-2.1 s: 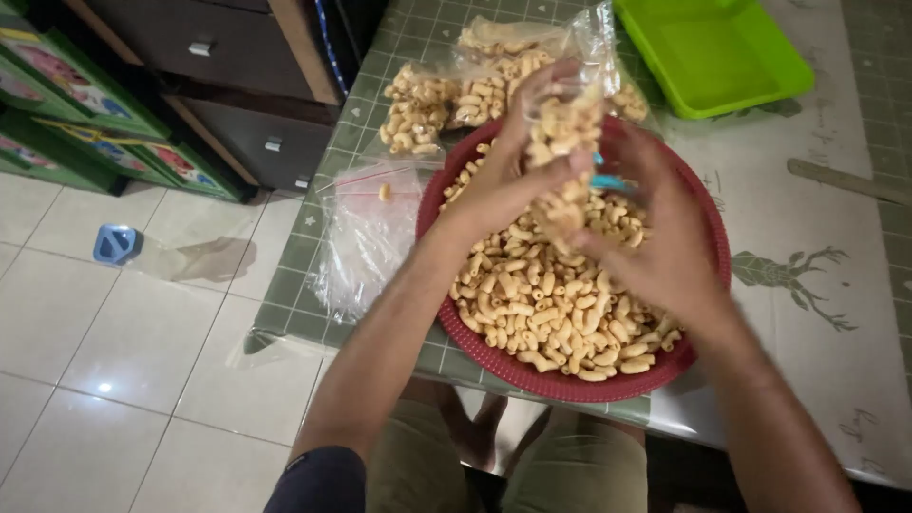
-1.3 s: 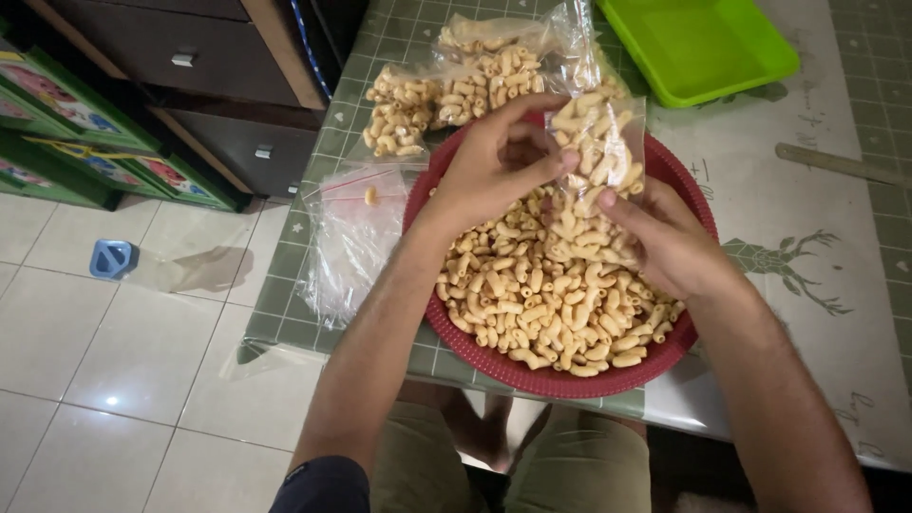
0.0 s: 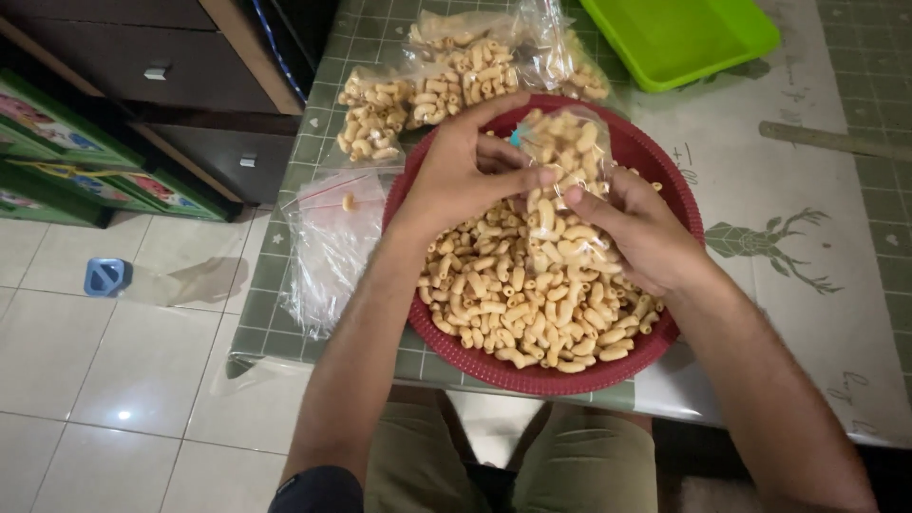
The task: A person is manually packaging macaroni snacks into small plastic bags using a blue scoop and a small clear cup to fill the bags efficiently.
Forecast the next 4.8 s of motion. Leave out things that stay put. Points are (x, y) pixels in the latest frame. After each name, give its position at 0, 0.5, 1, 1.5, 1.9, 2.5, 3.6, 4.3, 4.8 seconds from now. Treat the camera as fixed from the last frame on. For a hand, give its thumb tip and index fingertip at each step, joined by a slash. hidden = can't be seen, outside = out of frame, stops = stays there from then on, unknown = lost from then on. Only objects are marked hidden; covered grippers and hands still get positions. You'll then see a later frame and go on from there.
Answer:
clear zip bag of macaroni: (569, 192) (571, 196) (566, 198) (571, 198) (568, 198) (571, 196) (582, 217) (563, 220) (579, 204)
left hand: (554, 184)/(528, 97) (543, 176)/(531, 94) (551, 181)/(539, 99) (552, 198)/(541, 97) (545, 201)/(540, 113) (547, 199)/(534, 95) (554, 201)/(552, 116) (542, 160)/(531, 120) (539, 139)/(538, 128)
right hand: (568, 198)/(548, 180) (566, 191)/(558, 184) (572, 171)/(561, 188) (554, 187)/(556, 185) (574, 169)/(571, 176) (566, 188)/(567, 175) (572, 169)/(573, 196) (578, 165)/(572, 185) (599, 152)/(590, 157)

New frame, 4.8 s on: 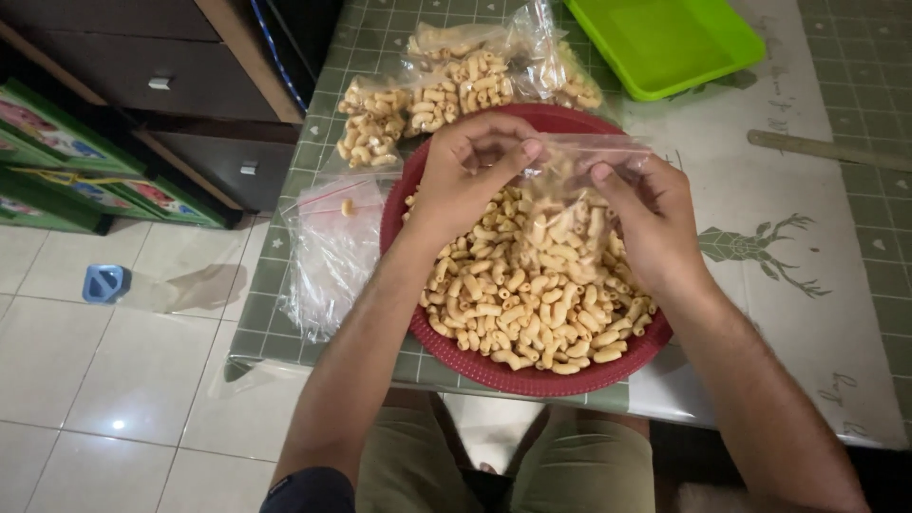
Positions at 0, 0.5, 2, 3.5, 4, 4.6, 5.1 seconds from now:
clear zip bag of macaroni: (573, 207) (570, 218) (569, 212) (549, 212) (547, 211) (562, 212) (577, 205)
left hand: (534, 144)/(533, 134) (554, 171)/(560, 162) (543, 169)/(546, 158) (567, 202)/(565, 191) (557, 193)/(561, 181) (543, 182)/(546, 169) (533, 170)/(536, 157)
right hand: (592, 156)/(583, 162) (580, 177)/(586, 166) (605, 162)/(608, 156) (576, 186)/(581, 183) (588, 179)/(591, 176) (613, 162)/(613, 160) (637, 147)/(640, 144)

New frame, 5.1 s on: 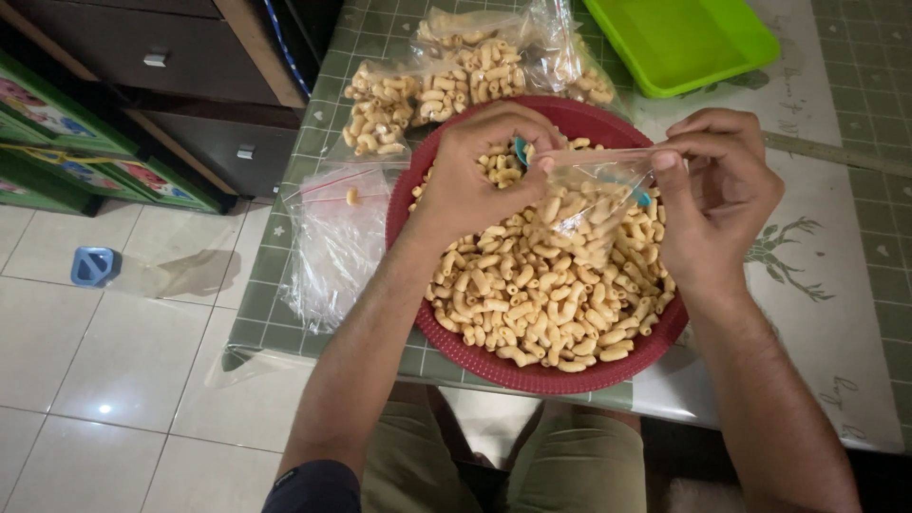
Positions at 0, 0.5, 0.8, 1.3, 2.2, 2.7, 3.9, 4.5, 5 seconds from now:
clear zip bag of macaroni: (587, 202) (596, 188) (586, 182) (718, 72) (713, 118) stops
small clear zip bag: hidden hidden hidden hidden hidden hidden (404, 209) (449, 211) (480, 221)
blue plastic scoop: (556, 164) (556, 164) (556, 164) (556, 164) (548, 167) (576, 185) (604, 201) (698, 179) (684, 228)
left hand: (548, 165)/(554, 152) (540, 159)/(546, 147) (538, 150)/(543, 141) (525, 114)/(520, 94) (511, 108)/(505, 90) (346, 164)/(350, 155) (432, 205)/(435, 196) (398, 204)/(438, 173) (433, 224)/(482, 211)
right hand: (659, 145)/(661, 143) (671, 139)/(678, 136) (610, 168)/(621, 132) (757, 90)/(778, 84) (617, 182)/(617, 151) (641, 169)/(624, 149) (640, 164)/(625, 152) (643, 133)/(646, 113) (676, 140)/(633, 129)

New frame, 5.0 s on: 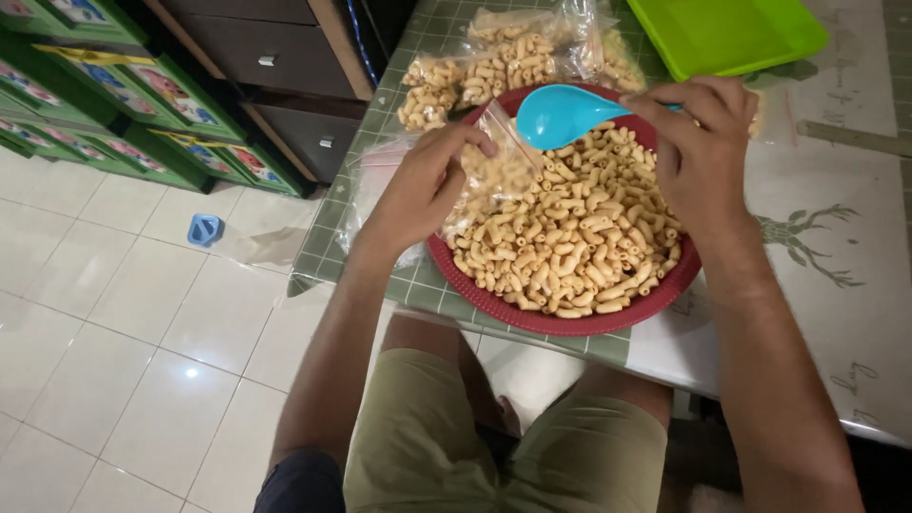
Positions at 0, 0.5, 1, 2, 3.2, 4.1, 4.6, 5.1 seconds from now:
small clear zip bag: (489, 168) (485, 169) (489, 170) (537, 132) (476, 132) (536, 120) stops
blue plastic scoop: (573, 114) (568, 117) (556, 135) (557, 110) (473, 100) (584, 111) stops
left hand: (451, 169)/(489, 158) (446, 168)/(479, 152) (459, 170)/(492, 150) (530, 165)/(551, 49) (574, 133)/(582, 112) (545, 131)/(536, 78) (543, 137)/(537, 89) (546, 138)/(538, 89)
right hand: (673, 109)/(627, 96) (674, 106)/(631, 99) (651, 115)/(612, 116) (663, 136)/(614, 112) (575, 146)/(577, 150) (654, 151)/(642, 129) (679, 135)/(668, 105) (663, 141)/(650, 123)

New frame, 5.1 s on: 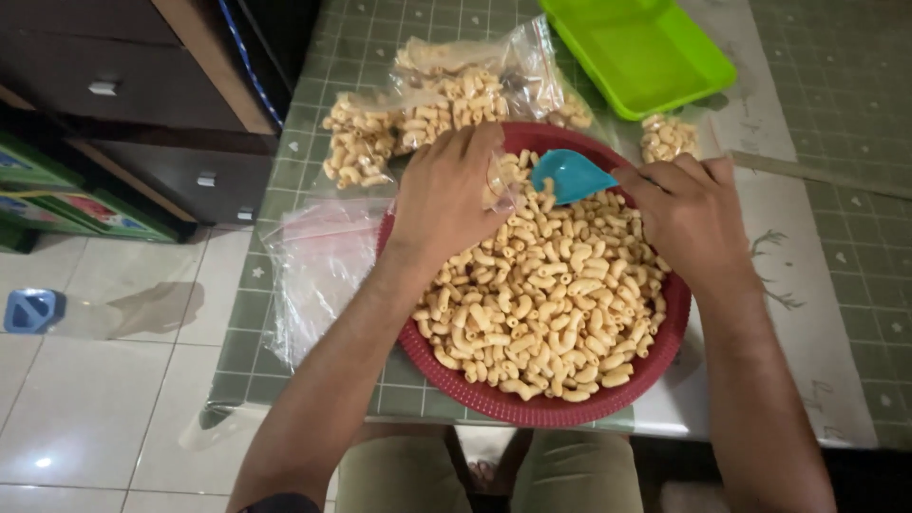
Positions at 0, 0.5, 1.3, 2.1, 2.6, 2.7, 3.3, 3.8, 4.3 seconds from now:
blue plastic scoop: (574, 175) (567, 186) (578, 188) (556, 156) (549, 186) (556, 186) (559, 153) (578, 165) (565, 176)
left hand: (509, 195)/(498, 144) (512, 193)/(497, 139) (513, 197)/(500, 139) (522, 208)/(489, 164) (520, 200)/(488, 160) (523, 198)/(487, 158) (537, 206)/(502, 165) (526, 197)/(499, 161) (526, 193)/(494, 160)
right hand: (631, 193)/(619, 175) (631, 194)/(612, 182) (633, 193)/(624, 185) (613, 197)/(604, 187) (605, 205)/(589, 202) (610, 204)/(598, 199) (624, 187)/(612, 179) (623, 188)/(616, 176) (623, 199)/(603, 179)

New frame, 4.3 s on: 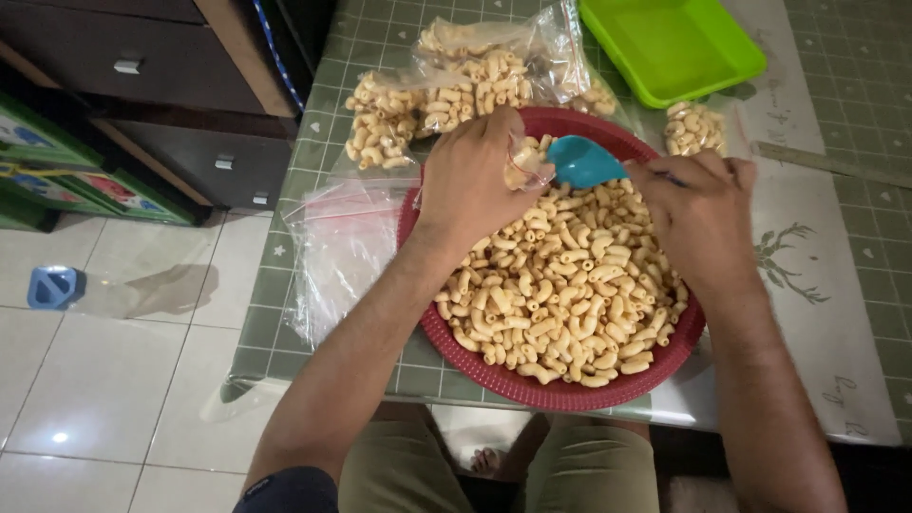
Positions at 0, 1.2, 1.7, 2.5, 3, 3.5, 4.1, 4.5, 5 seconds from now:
small clear zip bag: (526, 164) (538, 173) (527, 159) (531, 175) (533, 164) (492, 130) (510, 143) (538, 168) (541, 162)
blue plastic scoop: (587, 162) (601, 135) (580, 170) (605, 127) (628, 124) (566, 176) (579, 170) (625, 113) (623, 114)
left hand: (548, 178)/(517, 143) (557, 193)/(531, 152) (559, 166)/(523, 139) (550, 176)/(520, 155) (565, 179)/(533, 148) (546, 136)/(517, 79) (555, 143)/(539, 111) (570, 196)/(554, 155) (571, 192)/(559, 151)
right hand: (646, 187)/(626, 166) (685, 170)/(664, 157) (636, 198)/(619, 175) (665, 164)/(658, 141) (687, 162)/(674, 137) (622, 199)/(602, 173) (635, 188)/(624, 169) (688, 164)/(686, 142) (699, 170)/(690, 147)

